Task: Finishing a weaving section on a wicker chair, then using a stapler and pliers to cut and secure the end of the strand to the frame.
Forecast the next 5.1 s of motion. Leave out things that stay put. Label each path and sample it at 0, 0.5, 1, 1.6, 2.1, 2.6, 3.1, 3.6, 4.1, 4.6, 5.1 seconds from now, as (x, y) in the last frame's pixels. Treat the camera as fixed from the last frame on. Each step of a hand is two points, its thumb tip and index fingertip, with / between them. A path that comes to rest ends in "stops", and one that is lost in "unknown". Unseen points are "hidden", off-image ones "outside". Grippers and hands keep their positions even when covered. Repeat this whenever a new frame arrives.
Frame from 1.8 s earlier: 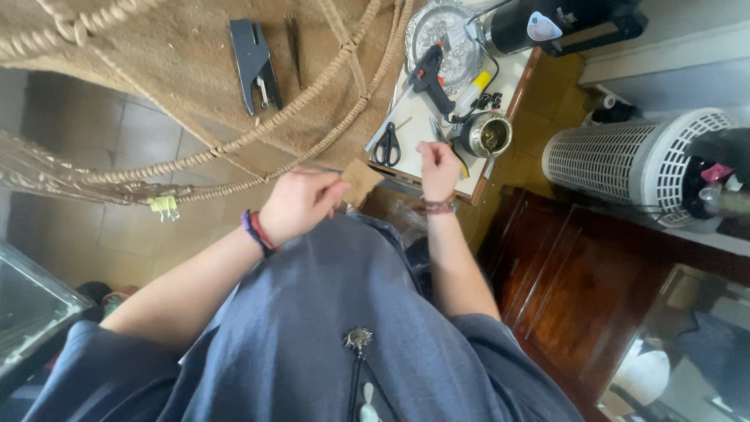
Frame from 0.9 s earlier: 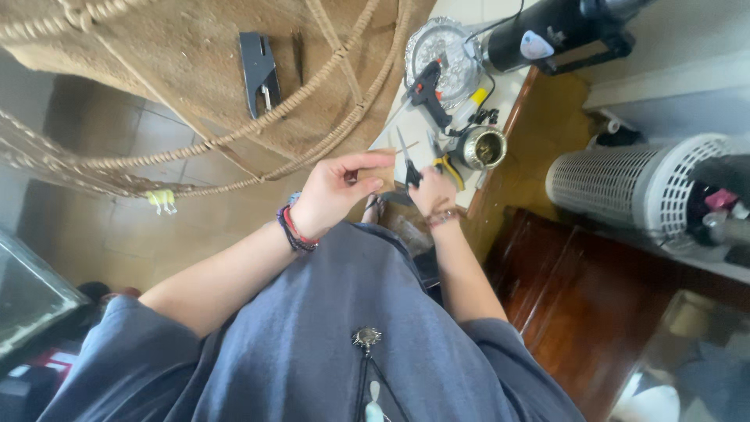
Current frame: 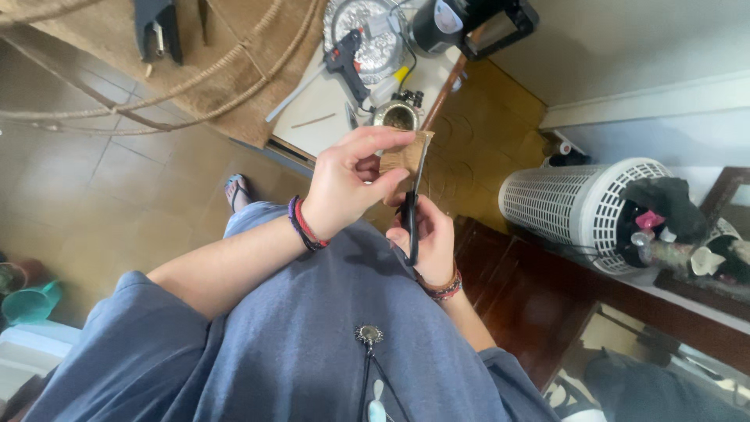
black-handled scissors: (412, 202) (461, 221) (499, 234) (496, 195) (491, 193) (441, 202) (440, 202) (473, 221) (494, 229) (471, 240) (467, 232)
tan square sheet piece: (405, 154) (470, 181) (509, 204) (443, 195) (439, 170) (444, 156) (448, 156) (486, 194) (487, 200) (452, 209) (444, 207)
left hand: (403, 171)/(407, 136) (466, 193)/(478, 165) (503, 222)/(523, 201) (436, 178)/(457, 134) (429, 179)/(443, 151) (433, 168)/(447, 132) (438, 167)/(455, 132) (474, 201)/(501, 175) (469, 200)/(499, 182) (430, 218)/(469, 191) (425, 217)/(464, 190)
right hand: (385, 231)/(394, 205) (427, 240)/(437, 228) (464, 243)/(468, 242) (447, 204)/(466, 192) (435, 190)/(453, 185) (410, 227)/(413, 202) (408, 220)/(418, 209) (437, 232)/(442, 227) (456, 242)/(460, 229) (468, 283)/(471, 255) (464, 272)/(467, 241)

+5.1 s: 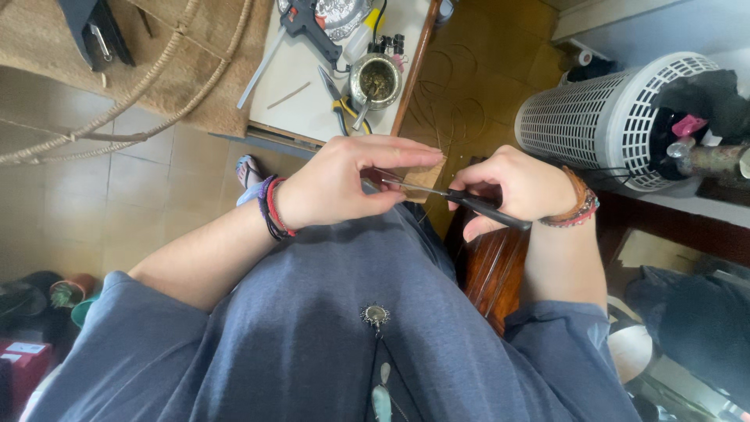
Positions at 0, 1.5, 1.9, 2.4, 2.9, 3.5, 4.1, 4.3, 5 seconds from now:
black-handled scissors: (457, 197) (431, 180) (442, 170) (431, 176) (430, 174) (429, 170) (414, 172) (392, 176) (306, 59)
tan square sheet piece: (422, 179) hidden (343, 130) (384, 171) (384, 170) (375, 171) (287, 107) (297, 107) (297, 107)
left hand: (404, 194)/(441, 157) (297, 105)/(306, 83) (346, 141)/(357, 119) (380, 180)/(396, 153) (381, 178)/(398, 153) (374, 172)/(395, 141) (282, 104)/(291, 83) (268, 99)/(277, 82) (252, 110)/(252, 103)
right hand: (460, 240)/(461, 204) (433, 215)/(443, 197) (444, 219)/(452, 196) (443, 218)/(441, 184) (441, 215)/(439, 182) (433, 205)/(440, 182) (414, 209)/(419, 193) (389, 208)/(393, 190) (316, 101)/(319, 78)

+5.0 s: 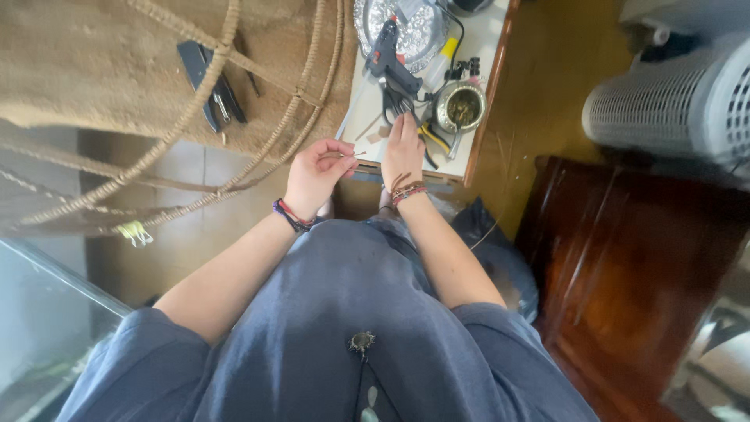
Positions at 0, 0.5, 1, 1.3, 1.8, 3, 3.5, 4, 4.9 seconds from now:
black-handled scissors: (393, 103) (418, 105) stops
long wicker strand: (484, 236) (484, 236) (484, 236) (487, 243) (528, 289) (229, 297) (305, 303) (317, 280) (288, 262)
left hand: (353, 158)/(352, 152) (461, 219)/(471, 195) (513, 307)/(524, 296) (543, 310)/(552, 313) (551, 351)/(568, 323) (310, 342)/(322, 296) (270, 347)/(289, 315) (296, 292)/(306, 273) (269, 285)/(272, 272)
right hand: (398, 137)/(400, 116) (422, 253)/(427, 244) (469, 275)/(473, 274) (474, 268)/(481, 260) (532, 316)/(527, 324) (300, 325)/(306, 316) (285, 324)/(292, 318) (305, 330)/(312, 326) (315, 336)/(320, 333)

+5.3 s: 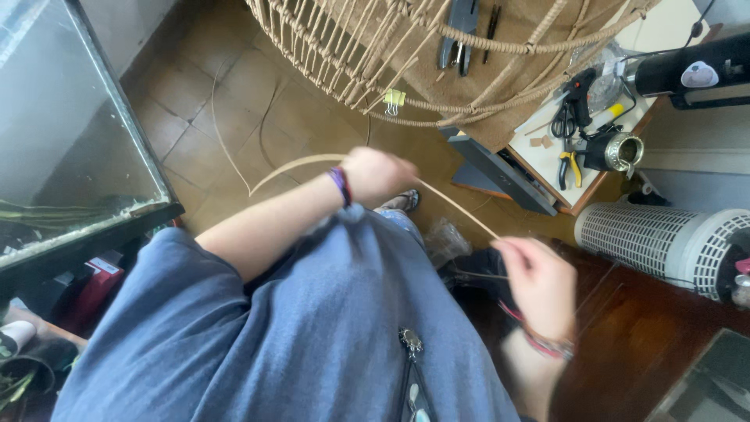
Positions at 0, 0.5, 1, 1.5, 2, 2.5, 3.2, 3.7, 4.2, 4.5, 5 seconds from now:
long wicker strand: (434, 190) (451, 188) (419, 183) (372, 177) (434, 176) (420, 163) (435, 192) (428, 182) (372, 170) (428, 177) (459, 215)
left hand: (409, 200)/(413, 187) (346, 145)/(344, 147) (423, 175)/(434, 161) (459, 226)/(469, 219) (410, 183)/(407, 178) (384, 150)/(387, 133) (399, 179)/(398, 177) (402, 174)/(401, 169) (457, 219)/(477, 196) (403, 180)/(407, 174) (454, 223)/(478, 213)
right hand: (501, 242)/(494, 244) (520, 236)/(513, 238) (476, 224)/(473, 226) (464, 222)/(462, 223) (491, 223)/(486, 222) (500, 221)/(495, 221) (493, 223)/(487, 225) (488, 221)/(484, 224) (462, 217)/(461, 219) (483, 220)/(481, 223) (470, 221)/(470, 224)

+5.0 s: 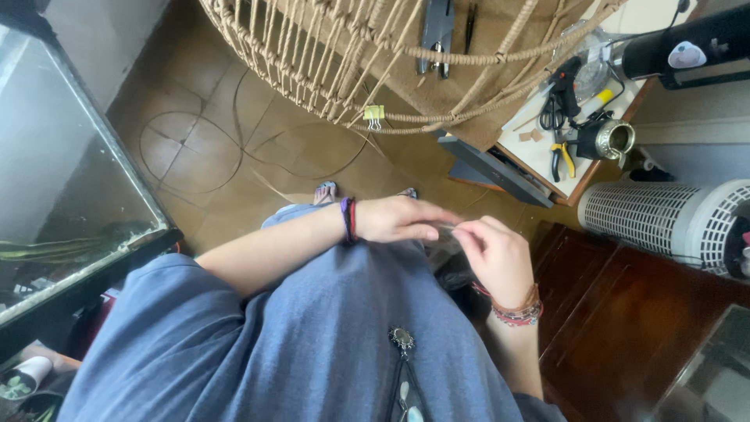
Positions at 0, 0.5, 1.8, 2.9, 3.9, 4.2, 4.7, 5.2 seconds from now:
black-handled scissors: (552, 111) (552, 111) (544, 104) (636, 225) (682, 299) (660, 295) (689, 299) (669, 302)
long wicker strand: (445, 226) (449, 206) (546, 149) (597, 194) (660, 278) (644, 279) (645, 281) (650, 288)
left hand: (439, 236)/(463, 222) (406, 196)/(414, 190) (525, 149)/(529, 156) (584, 185)/(582, 191) (657, 269)/(642, 285) (636, 275)/(634, 281) (633, 281)/(633, 286) (644, 286)/(650, 287)
right hand: (457, 231)/(457, 233) (497, 225)/(495, 228) (547, 107)/(552, 95) (602, 233)/(592, 226) (640, 307)/(636, 292) (623, 310)/(615, 290) (652, 309)/(633, 290) (629, 319)/(621, 301)

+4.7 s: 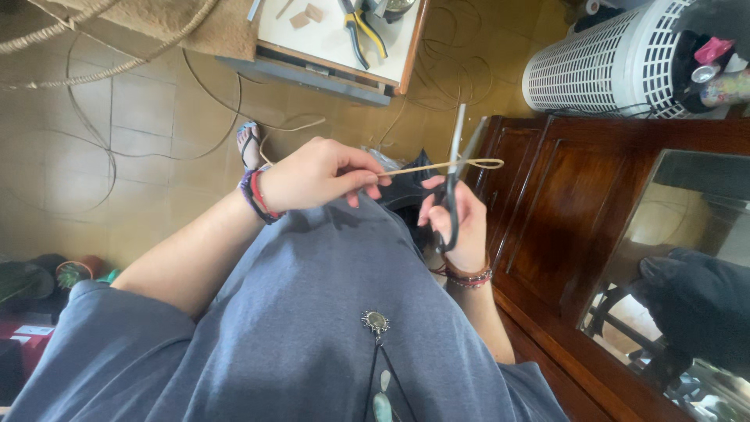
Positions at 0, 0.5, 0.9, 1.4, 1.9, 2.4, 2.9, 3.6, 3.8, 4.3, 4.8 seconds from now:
black-handled scissors: (452, 179) (426, 193) (430, 195) (425, 194) (422, 188) (436, 176) (303, 75) (304, 29) (318, 28) (339, 20) outside
yellow and black pliers: (359, 28) (359, 28) (359, 28) (359, 28) (359, 28) (359, 28) (359, 28) (349, 22) (352, 31) (397, 58) (399, 52)
long wicker strand: (396, 172) (403, 180) (404, 176) (400, 176) (401, 177) (411, 159) (308, 87) (228, 57) (243, 64) (279, 80) (269, 61)
left hand: (373, 178)/(385, 185) (391, 180)/(405, 178) (386, 178)/(399, 173) (385, 176)/(395, 174) (390, 179)/(397, 176) (400, 162)/(407, 162) (306, 100)/(315, 104) (312, 43)/(311, 59) (329, 38)/(331, 54) (352, 21)/(359, 26) outside/(344, 5)
right hand: (428, 206)/(425, 186) (399, 229)/(405, 205) (404, 231)/(405, 199) (399, 228)/(405, 199) (396, 221)/(404, 195) (409, 202)/(417, 190) (316, 124)/(324, 95) (350, 60)/(373, 27) (350, 66)/(371, 44) (393, 67)/(401, 65) (410, 75)/(409, 66)

